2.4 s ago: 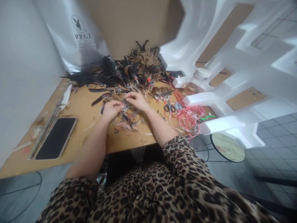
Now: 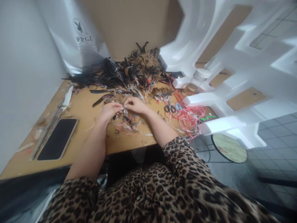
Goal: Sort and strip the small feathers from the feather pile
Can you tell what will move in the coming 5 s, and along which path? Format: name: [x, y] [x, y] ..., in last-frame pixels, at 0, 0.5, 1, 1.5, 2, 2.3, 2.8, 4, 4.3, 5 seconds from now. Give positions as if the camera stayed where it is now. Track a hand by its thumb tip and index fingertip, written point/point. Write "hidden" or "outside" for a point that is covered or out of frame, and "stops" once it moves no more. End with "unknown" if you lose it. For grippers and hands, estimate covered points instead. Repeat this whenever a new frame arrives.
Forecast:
small brown feather bunch: [123, 103] [123, 103] [123, 104] [123, 104] [123, 103] [124, 103] [124, 103] [126, 101] [125, 100] [121, 96]
left hand: [124, 109]/[122, 107] [125, 110]/[123, 108] [125, 110]/[123, 108] [122, 110]/[124, 108] [121, 108]/[123, 107] [122, 108]/[123, 108] [122, 109]/[123, 107] [124, 108]/[123, 107] [122, 104]/[124, 102] [121, 103]/[121, 101]
right hand: [125, 107]/[125, 107] [127, 107]/[119, 99] [126, 108]/[124, 108] [127, 109]/[125, 110] [127, 108]/[124, 106] [127, 108]/[124, 108] [127, 107]/[126, 108] [131, 100]/[130, 100] [129, 100]/[128, 101] [123, 99]/[124, 101]

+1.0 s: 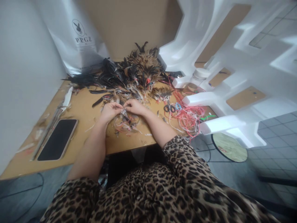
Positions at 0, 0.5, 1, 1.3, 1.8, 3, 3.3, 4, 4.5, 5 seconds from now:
small brown feather bunch: [123, 104] [123, 104] [122, 103] [123, 103] [123, 104] [125, 101] [124, 100] [120, 96] [121, 97] [123, 98]
left hand: [125, 111]/[123, 109] [122, 110]/[123, 109] [121, 108]/[122, 107] [122, 109]/[123, 108] [121, 109]/[123, 108] [124, 108]/[123, 107] [122, 104]/[123, 102] [121, 104]/[120, 101] [123, 105]/[120, 104] [123, 105]/[122, 105]
right hand: [126, 108]/[123, 108] [127, 110]/[125, 110] [127, 108]/[124, 106] [126, 108]/[124, 108] [127, 107]/[126, 108] [130, 100]/[129, 100] [129, 100]/[127, 101] [123, 99]/[124, 101] [122, 101]/[126, 103] [124, 102]/[127, 103]

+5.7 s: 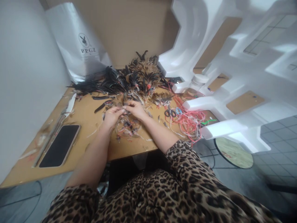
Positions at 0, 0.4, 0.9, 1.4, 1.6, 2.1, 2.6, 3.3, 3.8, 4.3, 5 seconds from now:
small brown feather bunch: [123, 102] [126, 102] [135, 96] [162, 97] [161, 98] [159, 98] [162, 99] stops
left hand: [125, 111]/[124, 110] [126, 111]/[125, 110] [123, 108]/[122, 106] [119, 107]/[120, 106] [118, 107]/[119, 106] [115, 105]/[116, 105] [108, 103]/[109, 103] [106, 103]/[108, 104] [108, 104]/[110, 104] [119, 108]/[118, 106] [117, 107]/[116, 105]
right hand: [123, 107]/[127, 108] [125, 106]/[127, 108] [135, 100]/[138, 103] [164, 98]/[164, 101] [164, 100]/[165, 101] [162, 96]/[164, 95] [131, 106]/[131, 107] [116, 112]/[118, 112] [119, 108]/[119, 109] [119, 105]/[119, 107] [118, 104]/[119, 106]

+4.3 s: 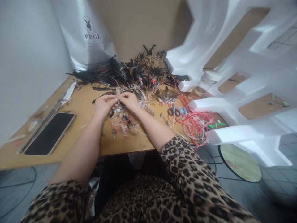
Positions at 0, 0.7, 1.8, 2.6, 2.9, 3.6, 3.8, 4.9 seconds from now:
small pale tan feather bunch: [118, 94] [118, 93] [117, 93] [116, 93] [106, 88] [103, 88] [102, 88] [115, 94]
left hand: [118, 100]/[117, 98] [116, 99]/[115, 96] [119, 101]/[118, 97] [118, 101]/[118, 100] [110, 95]/[110, 96] [109, 95]/[109, 95] [108, 95]/[107, 95] [118, 101]/[118, 100]
right hand: [119, 97]/[119, 99] [117, 95]/[118, 98] [119, 93]/[121, 97] [114, 95]/[118, 97] [115, 106]/[117, 105] [112, 120]/[113, 121] [115, 104]/[117, 105] [117, 95]/[119, 98]

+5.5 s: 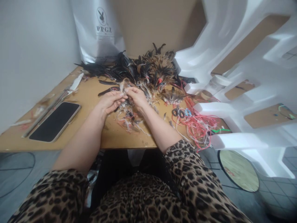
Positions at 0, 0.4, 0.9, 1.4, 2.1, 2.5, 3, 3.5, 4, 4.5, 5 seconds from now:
small pale tan feather bunch: [123, 87] [118, 83] [112, 80] [113, 80] [125, 90] [124, 89] [119, 84] [121, 86] [125, 90] [105, 78] [107, 78]
left hand: [124, 95]/[125, 95] [121, 92]/[120, 92] [117, 88]/[115, 89] [118, 89]/[116, 90] [126, 98]/[124, 97] [125, 96]/[123, 95] [121, 92]/[120, 91] [122, 94]/[122, 93] [125, 98]/[125, 97] [113, 85]/[112, 86] [115, 87]/[114, 88]
right hand: [124, 88]/[126, 91] [124, 95]/[124, 97] [126, 108]/[125, 109] [127, 108]/[125, 108] [130, 101]/[129, 101] [129, 99]/[128, 100] [123, 94]/[125, 96] [127, 92]/[128, 94] [125, 94]/[127, 96] [120, 102]/[122, 103] [126, 97]/[126, 99]

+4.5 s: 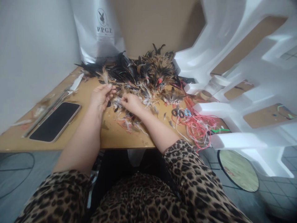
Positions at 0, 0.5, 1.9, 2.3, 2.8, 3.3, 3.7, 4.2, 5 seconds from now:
small pale tan feather bunch: [105, 78] [107, 79] [123, 87] [101, 77] [98, 76] [104, 80] [111, 83] [115, 87] [107, 85]
left hand: [113, 86]/[112, 87] [115, 87]/[114, 88] [124, 96]/[124, 96] [108, 85]/[108, 85] [105, 83]/[104, 84] [109, 87]/[109, 87] [115, 90]/[115, 90] [118, 94]/[118, 93] [110, 91]/[110, 92]
right hand: [120, 102]/[122, 103] [126, 97]/[126, 99] [124, 92]/[125, 93] [123, 98]/[122, 99] [112, 102]/[117, 102] [121, 95]/[121, 97] [121, 90]/[122, 91] [118, 89]/[119, 90] [120, 94]/[119, 96]

